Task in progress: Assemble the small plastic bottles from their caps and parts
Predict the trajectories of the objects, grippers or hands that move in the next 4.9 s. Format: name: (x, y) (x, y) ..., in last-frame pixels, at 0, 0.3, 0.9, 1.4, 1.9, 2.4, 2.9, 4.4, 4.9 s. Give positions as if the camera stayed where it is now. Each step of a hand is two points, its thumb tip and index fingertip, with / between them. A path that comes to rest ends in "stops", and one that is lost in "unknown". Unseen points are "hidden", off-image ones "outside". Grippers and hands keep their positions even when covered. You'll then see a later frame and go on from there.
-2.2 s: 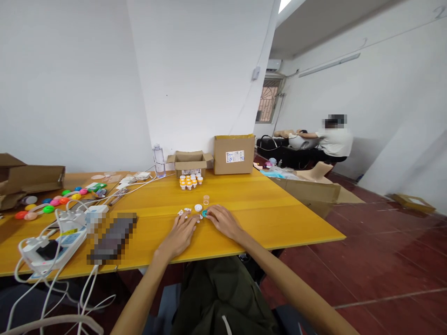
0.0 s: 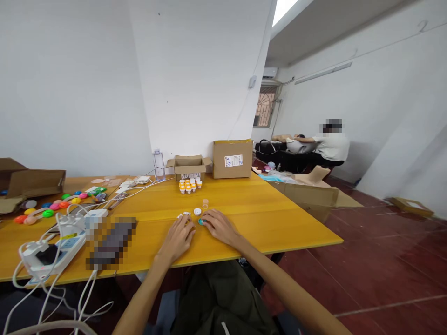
small white plastic stem: (186, 213) (186, 213) (186, 213) (186, 213) (186, 213) (186, 213) (189, 214) (204, 211) (204, 211)
left hand: (192, 230)/(195, 231) (191, 229)/(196, 230) (179, 229)/(184, 220) (180, 227)/(185, 220) (182, 227)/(188, 221) (188, 229)/(194, 224) (189, 222)/(194, 225) (206, 211)/(208, 214) (205, 211)/(207, 214)
right hand: (201, 222)/(198, 222) (202, 222)/(198, 222) (193, 229)/(191, 230) (192, 222)/(190, 224) (202, 221)/(198, 219) (203, 224)/(199, 221) (203, 223)/(200, 221) (206, 209)/(205, 213) (205, 211)/(206, 215)

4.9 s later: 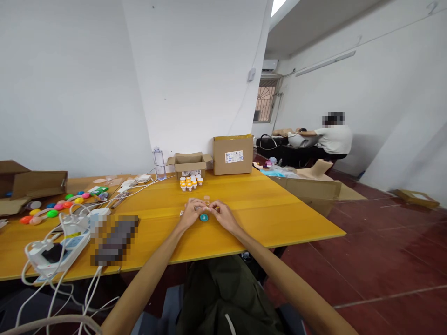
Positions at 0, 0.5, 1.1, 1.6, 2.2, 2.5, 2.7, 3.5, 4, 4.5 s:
left hand: (206, 208)/(208, 210) (205, 209)/(207, 210) (206, 221)/(204, 217) (205, 222)/(205, 218) (204, 221)/(204, 217) (203, 220)/(203, 217) (204, 220)/(203, 217) (202, 217)/(203, 214) (202, 213)/(203, 211) (203, 213)/(204, 211)

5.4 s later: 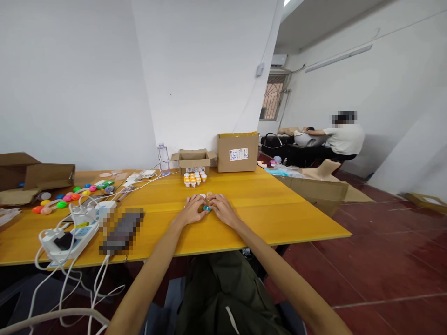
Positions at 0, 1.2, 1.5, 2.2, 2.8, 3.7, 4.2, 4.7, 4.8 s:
left hand: (208, 211)/(208, 209) (208, 211)/(208, 209) (208, 211)/(208, 209) (207, 213)/(209, 207) (195, 212)/(195, 212) (200, 209)/(201, 212) stops

